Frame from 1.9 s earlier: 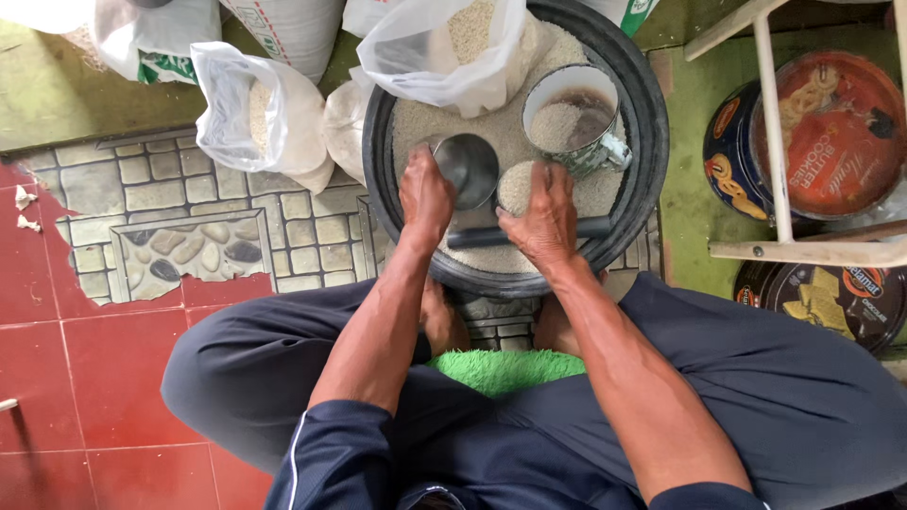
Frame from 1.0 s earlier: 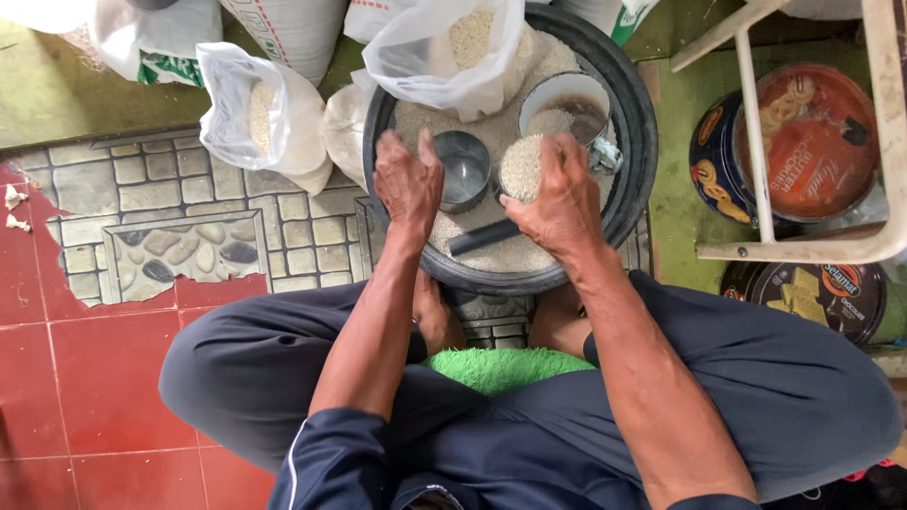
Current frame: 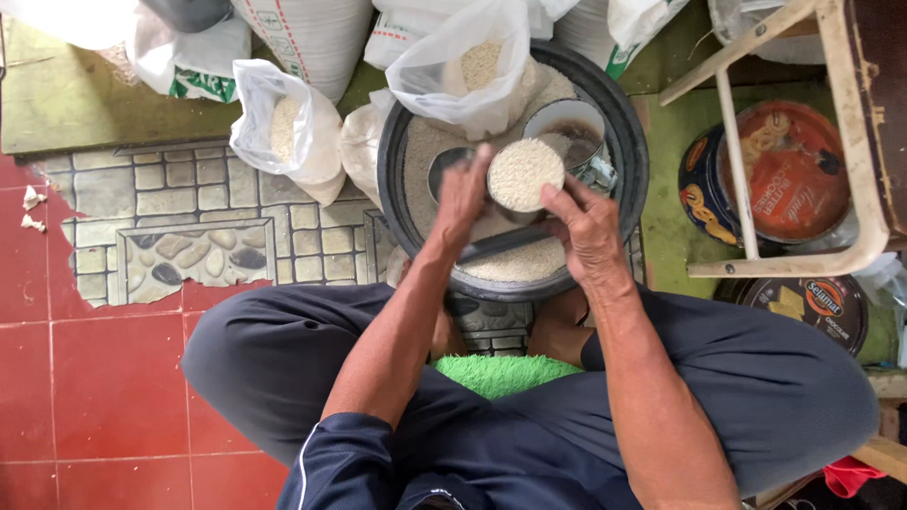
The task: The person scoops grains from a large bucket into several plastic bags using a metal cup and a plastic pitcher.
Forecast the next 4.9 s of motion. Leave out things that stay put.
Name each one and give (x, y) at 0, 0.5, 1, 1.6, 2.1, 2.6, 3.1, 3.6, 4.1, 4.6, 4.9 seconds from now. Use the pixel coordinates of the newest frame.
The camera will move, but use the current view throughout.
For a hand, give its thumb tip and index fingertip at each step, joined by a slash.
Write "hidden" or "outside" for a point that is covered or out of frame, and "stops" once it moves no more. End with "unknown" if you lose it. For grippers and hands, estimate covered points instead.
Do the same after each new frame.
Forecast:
tall dark metal cup: (526, 180) (550, 169) (531, 164) (518, 155) (520, 157) (521, 148) (523, 134) (532, 115) (539, 121) (560, 130) (577, 135)
wide steel cup: (448, 174) (448, 174) (462, 188) (460, 189) (460, 189) (460, 189) (460, 189) (460, 189) (460, 189) (477, 196) (494, 199)
translucent plastic bag of rice: (465, 71) (465, 71) (465, 71) (465, 71) (477, 53) (461, 73) stops
left hand: (498, 146)/(499, 173) (437, 200)/(429, 186) (445, 194)/(435, 197) (438, 71)/(458, 119) (445, 10)/(451, 34) (414, 71)/(420, 95) (359, 123)/(342, 151) (365, 124)/(349, 149) (438, 175)/(430, 188) (448, 194)/(452, 187) (470, 229)/(467, 224)
right hand: (544, 187)/(547, 168) (555, 175)/(581, 155) (529, 176)/(575, 153) (519, 168)/(559, 143) (520, 169)/(558, 147) (519, 161)/(561, 135) (522, 145)/(567, 115) (530, 127)/(575, 88) (537, 133)/(578, 98) (557, 141)/(596, 106) (572, 151)/(613, 115)

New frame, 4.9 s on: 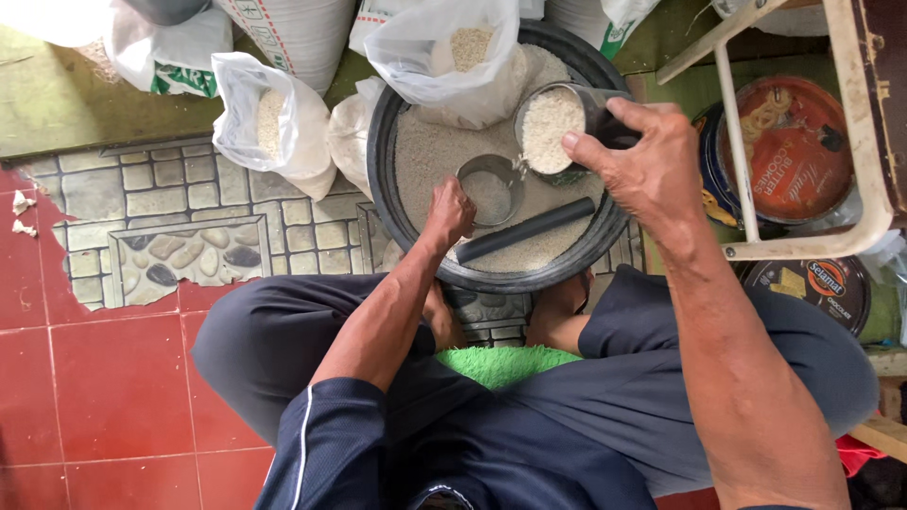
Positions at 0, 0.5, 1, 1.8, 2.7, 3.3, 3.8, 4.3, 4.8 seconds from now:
tall dark metal cup: (570, 125) (570, 127) (580, 115) (593, 111) (597, 105) (592, 99) (596, 99) (583, 98) (592, 94)
left hand: (466, 222)/(462, 217) (434, 177)/(422, 193) (361, 194)/(361, 203) (357, 165)/(368, 157) (331, 173)/(339, 174) (321, 180)/(332, 179) stops
right hand: (565, 142)/(607, 102) (570, 145)/(610, 106) (577, 134)/(626, 93) (585, 128)/(622, 91) (572, 125)/(610, 90) (563, 123)/(603, 88) (563, 127)/(605, 87) (550, 127)/(595, 93) (556, 122)/(603, 92)

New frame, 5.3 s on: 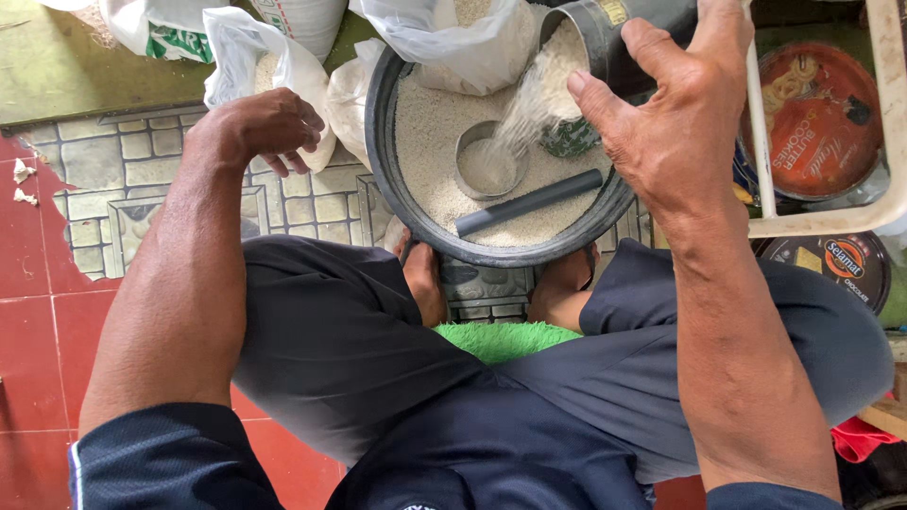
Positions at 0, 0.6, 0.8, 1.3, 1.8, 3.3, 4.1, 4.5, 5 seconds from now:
tall dark metal cup: (609, 40) (609, 40) (607, 41) (589, 41) (584, 44) (567, 45) (576, 41) (574, 42) (565, 47)
right hand: (569, 78)/(622, 39) (565, 75)/(621, 39) (564, 75)/(620, 37) (553, 80)/(605, 45) (545, 85)/(598, 35) (530, 86)/(580, 37) (533, 81)/(589, 20) (537, 80)/(594, 18) (535, 91)/(589, 34)

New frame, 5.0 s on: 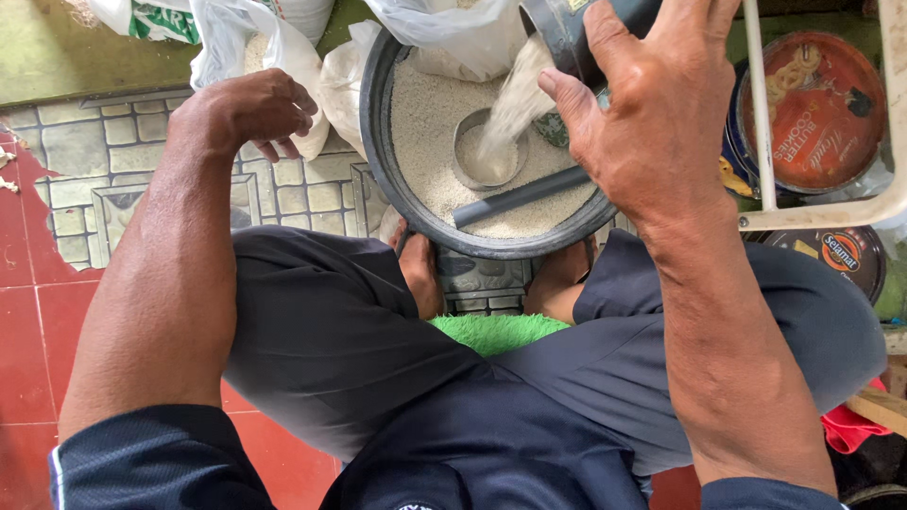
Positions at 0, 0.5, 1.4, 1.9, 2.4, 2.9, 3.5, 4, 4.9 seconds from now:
tall dark metal cup: (574, 28) (569, 27) (581, 29) (564, 34) (563, 34) (585, 26) (454, 71) (373, 66) (412, 167)
wide steel cup: (490, 147) (490, 147) (490, 147) (490, 147) (490, 147) (490, 147) (490, 147) (488, 147) (448, 126)
left hand: (301, 125)/(315, 122) (301, 126)/(314, 122) (297, 124)/(313, 120) (294, 124)/(311, 118) (295, 123)/(313, 116) (299, 120)/(314, 112) (410, 72)/(432, 79) (328, 64)/(346, 70) (370, 146)/(363, 167)
right hand: (541, 76)/(601, 14) (541, 75)/outside (552, 75)/outside (550, 86)/outside (554, 89)/outside (561, 79)/outside (452, 97)/(490, 27) (512, 153)/(516, 166) (511, 125)/(502, 142)

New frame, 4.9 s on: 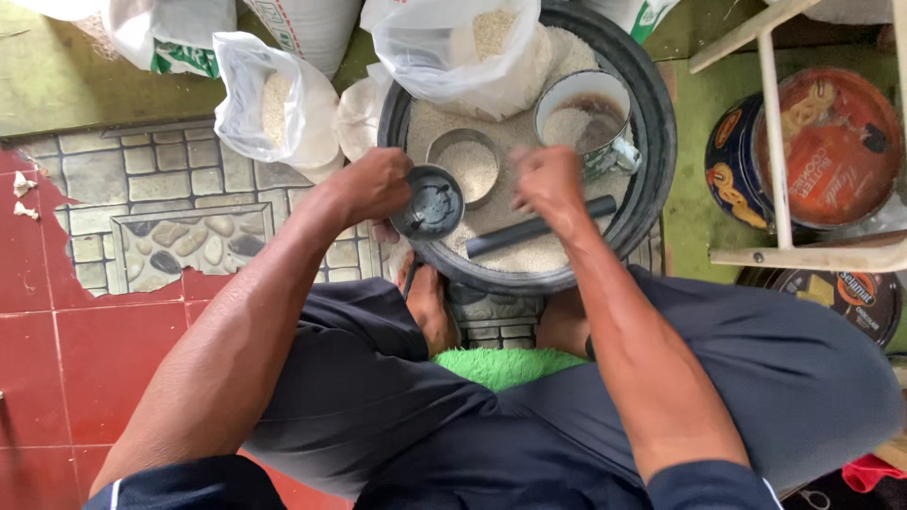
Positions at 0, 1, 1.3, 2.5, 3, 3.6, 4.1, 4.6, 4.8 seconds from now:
tall dark metal cup: (427, 203) (399, 183) (387, 164) (351, 132) (442, 205) (493, 237) (492, 226) (500, 225) (504, 227)
gray plastic pipe: (539, 227) (537, 206) (550, 163) (440, 207) stops
green and white patterned mug: (585, 122) (585, 122) (585, 122) (585, 122) (583, 128) (599, 102) (565, 170) (559, 177) (578, 157)
left hand: (386, 182)/(379, 203) (359, 170)/(351, 187) (362, 189)/(343, 179) (328, 183)/(312, 177) (380, 188)/(372, 199) (473, 241)/(469, 246) (477, 236)/(468, 236) (489, 240)/(481, 241) (490, 243)/(486, 244)
right hand: (526, 164)/(516, 180) (540, 232)/(529, 211) (557, 199)/(555, 176) (440, 207)/(438, 200) (609, 129)/(611, 158) (597, 168)/(606, 167) (555, 227)/(573, 226) (589, 188)/(612, 202) (612, 165)/(636, 175)

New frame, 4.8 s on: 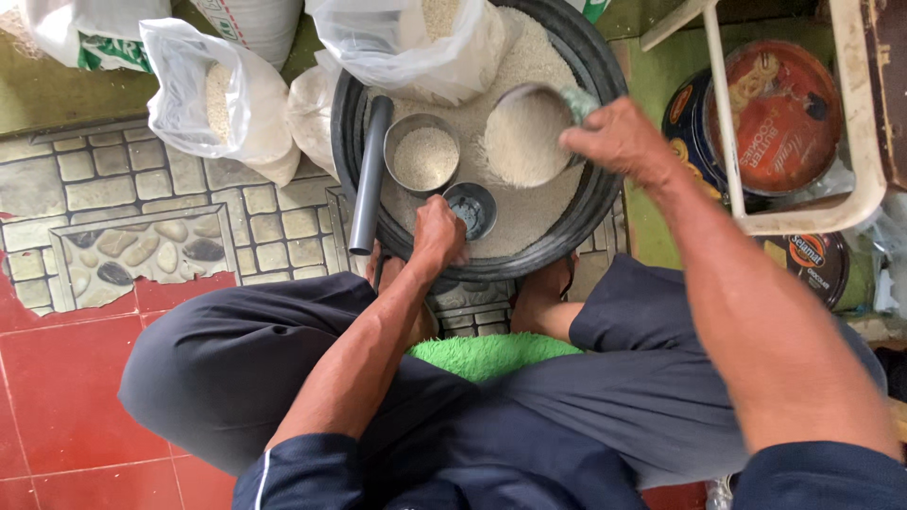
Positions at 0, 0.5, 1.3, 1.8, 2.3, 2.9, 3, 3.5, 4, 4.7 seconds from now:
tall dark metal cup: (469, 211) (504, 184) (506, 186) stops
green and white patterned mug: (536, 135) (573, 113) (594, 102) (594, 105) (588, 102) (589, 100) (586, 87) (591, 83) (589, 78) (581, 87)
left hand: (456, 228)/(452, 230) (496, 208)/(487, 199) (487, 207)/(483, 200) (488, 201)/(491, 209) (446, 170)/(444, 183) (246, 117)/(257, 136) (235, 98)/(248, 118) (218, 62)/(240, 89) (259, 39)/(264, 78) (225, 53)/(237, 85)
right hand: (570, 141)/(593, 150) (602, 115)/(666, 129) (609, 108)/(680, 124) (603, 107)/(677, 127) (595, 106)/(668, 131) (599, 101)/(660, 106) (597, 94)/(649, 95) (602, 89)/(656, 91) (606, 85)/(656, 77) (600, 94)/(669, 96)

